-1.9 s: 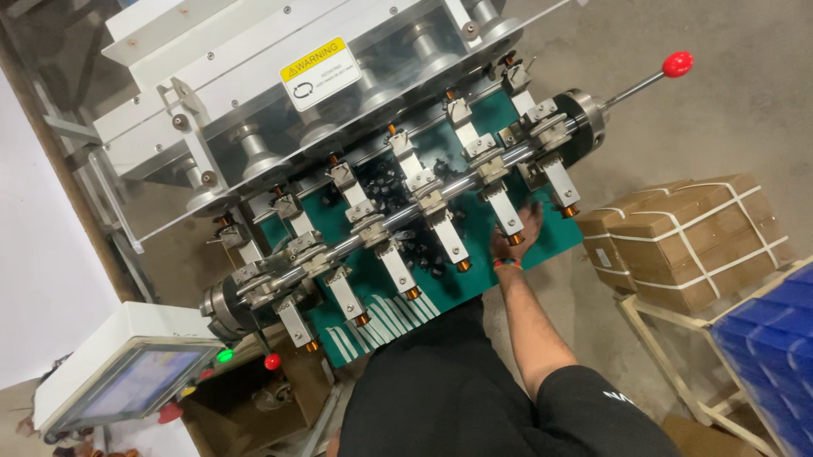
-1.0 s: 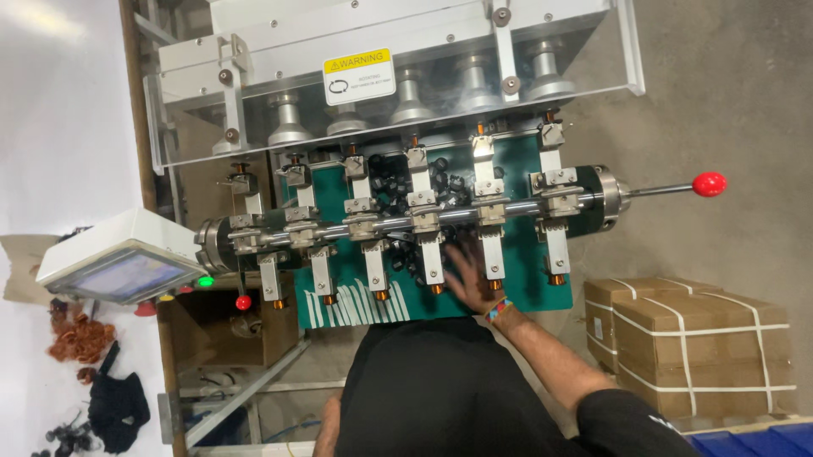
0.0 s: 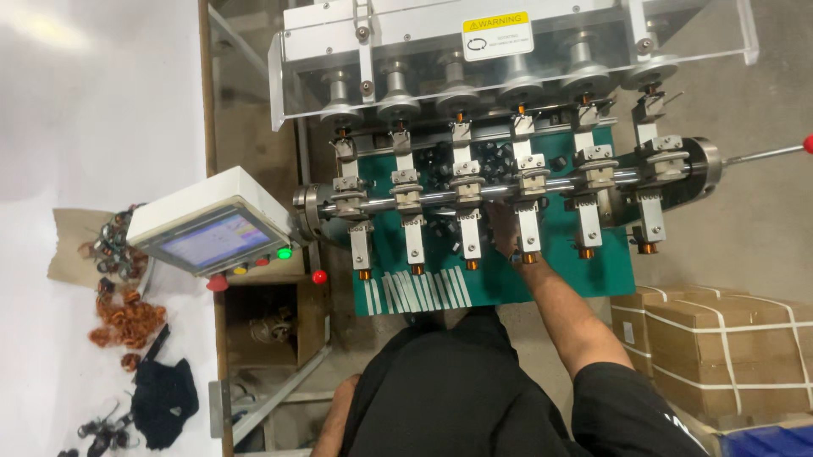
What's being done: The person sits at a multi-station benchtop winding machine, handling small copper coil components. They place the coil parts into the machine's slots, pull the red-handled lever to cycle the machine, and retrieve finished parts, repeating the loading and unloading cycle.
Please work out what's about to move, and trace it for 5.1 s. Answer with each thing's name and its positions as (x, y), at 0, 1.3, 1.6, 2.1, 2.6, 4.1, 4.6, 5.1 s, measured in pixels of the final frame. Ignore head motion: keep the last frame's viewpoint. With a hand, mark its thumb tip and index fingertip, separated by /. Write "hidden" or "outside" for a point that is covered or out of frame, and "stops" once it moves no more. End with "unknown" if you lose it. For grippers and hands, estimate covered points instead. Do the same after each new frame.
black-handled scissors: hidden outside (732, 140) (787, 199) (763, 173) (566, 165) (619, 208) (492, 186)
left hand: (370, 379)/(373, 376) (635, 150)/(623, 150) (643, 124)/(621, 131) (670, 126)/(667, 117) (644, 122)/(629, 123) (516, 125)/(508, 129) (538, 136)/(527, 140) (452, 142)/(445, 149)
right hand: (486, 215)/(481, 191) (803, 184)/(808, 131) (733, 159)/(717, 120) (808, 209)/(777, 178) (780, 193)/(756, 148) (586, 184)/(575, 149) (642, 221)/(611, 182) (510, 202)/(505, 167)

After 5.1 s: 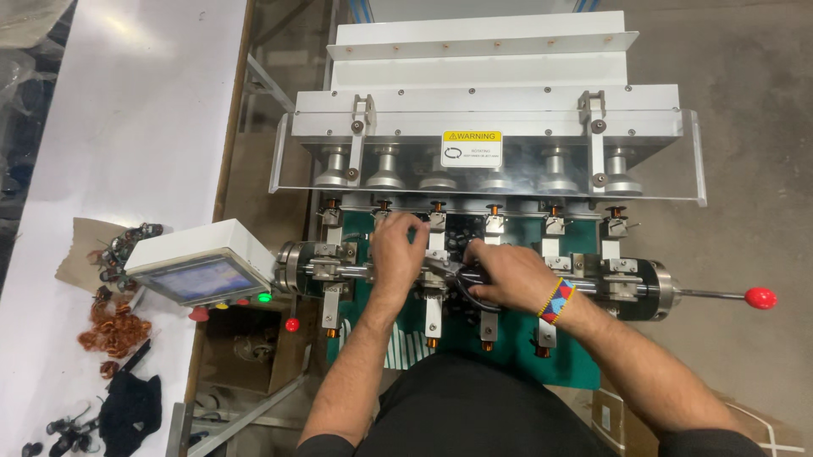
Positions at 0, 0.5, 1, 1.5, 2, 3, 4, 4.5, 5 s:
black-handled scissors: (460, 275) (511, 323) (410, 263) (436, 322) (360, 258) hidden hidden (544, 293) (544, 293)
copper coil on black bobbin: (605, 356) (605, 356) (605, 356) (605, 356) (605, 356) (605, 356) (609, 358) (620, 372) (526, 386)
left hand: (430, 227)/(424, 232) (461, 232)/(453, 232) (380, 223)/(374, 226) (406, 230)/(402, 227) (330, 225)/(324, 229) (391, 239)/(384, 236) (570, 349)/(571, 346) unknown
right hand: (475, 294)/(475, 259) (524, 340)/(507, 298) (421, 280)/(419, 248) (451, 336)/(436, 299) (365, 277)/(369, 243) (541, 294)/(549, 294) (577, 340)/(549, 335) (603, 328)/(580, 336) (453, 385)/(445, 394)

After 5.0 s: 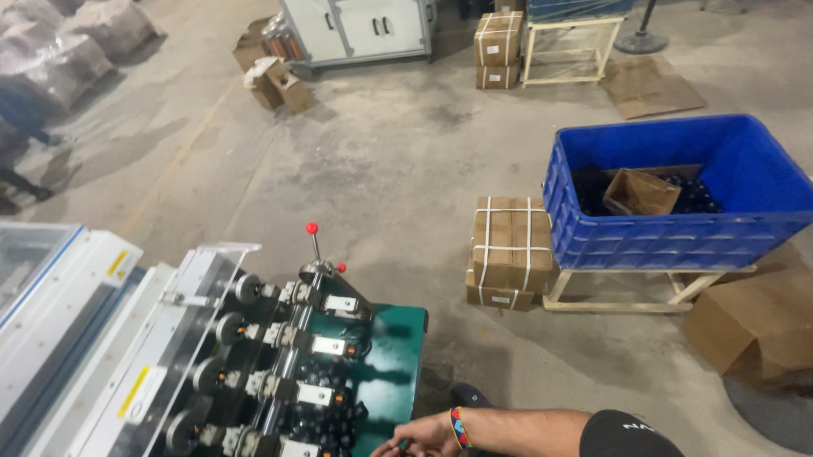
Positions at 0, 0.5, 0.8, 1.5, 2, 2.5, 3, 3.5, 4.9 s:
copper coil on black bobbin: (361, 378) outside (352, 447) (366, 443) outside outside outside outside outside
left hand: (401, 420)/(399, 406) outside (370, 455)/(355, 444) (384, 451)/(370, 450) outside outside outside outside outside
right hand: (391, 448)/outside outside (377, 444)/(385, 453) (390, 452)/(394, 453) outside outside outside outside outside

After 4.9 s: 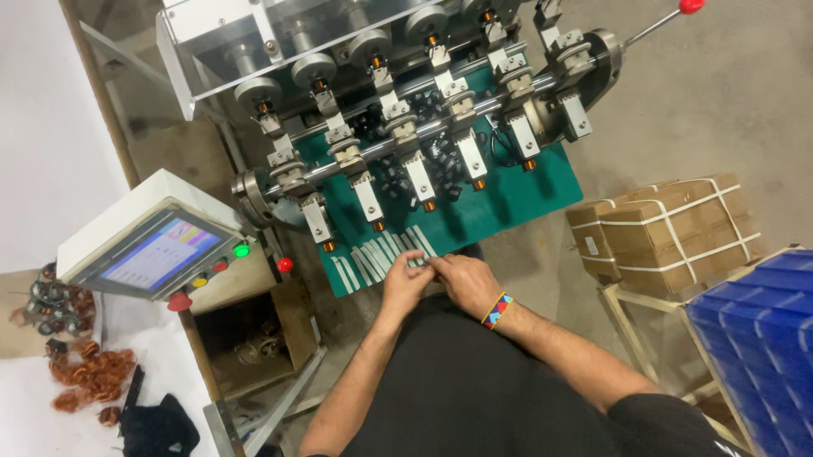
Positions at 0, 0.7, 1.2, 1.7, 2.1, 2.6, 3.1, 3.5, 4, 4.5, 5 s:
copper coil on black bobbin: (418, 263) hidden hidden (529, 159) stops
copper coil on black bobbin: (530, 165) (527, 164) (501, 229) (432, 259) (399, 280) (359, 258) (419, 248) (442, 232) (406, 273) (395, 266) (410, 263)
white tape strip: (424, 241) (424, 241) (424, 241) (424, 241) (424, 241) (424, 241) (424, 241) (423, 240) (421, 239) (404, 261) (429, 270)
left hand: (435, 262)/(422, 246) (442, 268)/(434, 261) (490, 244)/(492, 226) (431, 265)/(430, 249) (412, 280)/(413, 264) (363, 264)/(358, 243) (422, 257)/(421, 237) (442, 246)/(433, 227) (409, 284)/(395, 269) (406, 273)/(389, 243) (417, 271)/(418, 252)
right hand: (439, 276)/(431, 257) (526, 161)/(501, 172) (487, 223)/(485, 246) (445, 262)/(453, 278) (403, 281)/(390, 256) (417, 302)/(409, 306) (443, 279)/(444, 279) (450, 264)/(452, 267) (411, 226)/(407, 217) (412, 271)/(406, 254) (444, 288)/(443, 289)

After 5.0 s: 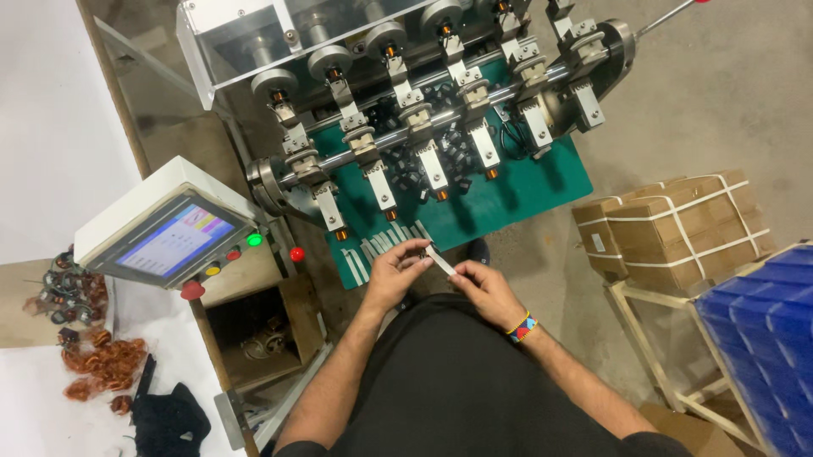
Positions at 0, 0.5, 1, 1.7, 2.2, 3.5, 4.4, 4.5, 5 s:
copper coil on black bobbin: (422, 253) (426, 248) (471, 227) (533, 162) stops
copper coil on black bobbin: (492, 173) (492, 173) (492, 173) (482, 178) (446, 272) (463, 202) (457, 201) (455, 202) (437, 223)
left hand: (429, 261)/(429, 242) (432, 262)/(426, 232) (484, 238)/(466, 217) (465, 252)/(456, 240) (439, 285)/(448, 260) (459, 216)/(444, 199) (452, 214)/(437, 195) (451, 215)/(437, 196) (441, 235)/(433, 216)
right hand: (454, 278)/(453, 280) (457, 236)/(454, 231) (498, 251)/(486, 224) (485, 170)/(469, 184) (448, 254)/(447, 281) (491, 212)/(466, 221) (503, 229)/(493, 237) (499, 225)/(491, 234) (462, 249)/(461, 255)

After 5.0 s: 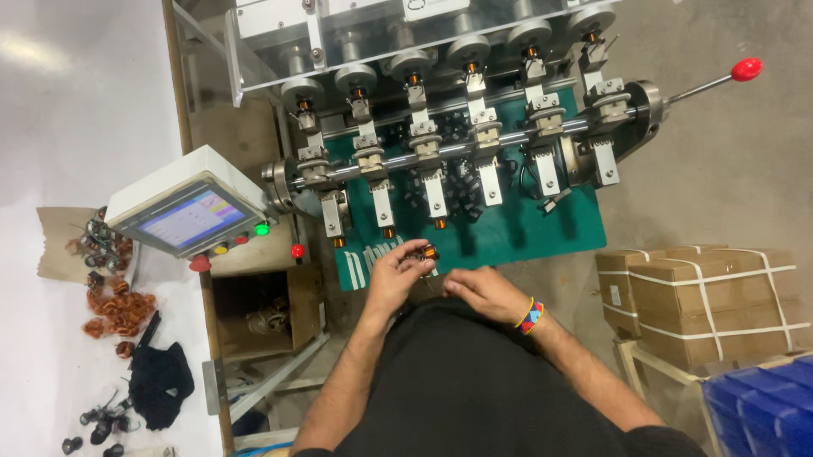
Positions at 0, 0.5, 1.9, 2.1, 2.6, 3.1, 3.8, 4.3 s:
copper coil on black bobbin: (428, 253) (425, 260) (428, 273) (419, 269) (428, 283) (450, 262) (539, 211) (539, 211)
copper coil on black bobbin: (440, 223) (440, 223) (440, 223) (440, 223) (440, 223) (440, 223) (440, 224) (427, 296)
left hand: (433, 264)/(431, 243) (422, 270)/(420, 248) (427, 283)/(433, 261) (424, 277)/(427, 259) (422, 282)/(434, 270) (458, 270)/(446, 245) (439, 278)/(434, 268) (420, 300)/(428, 282)
right hand: (451, 281)/(451, 286) (424, 290)/(426, 287) (437, 272)/(436, 256) (440, 291)/(441, 293) (446, 268)/(449, 260) (468, 280)/(460, 259) (440, 221)/(427, 229) (441, 276)/(433, 299)

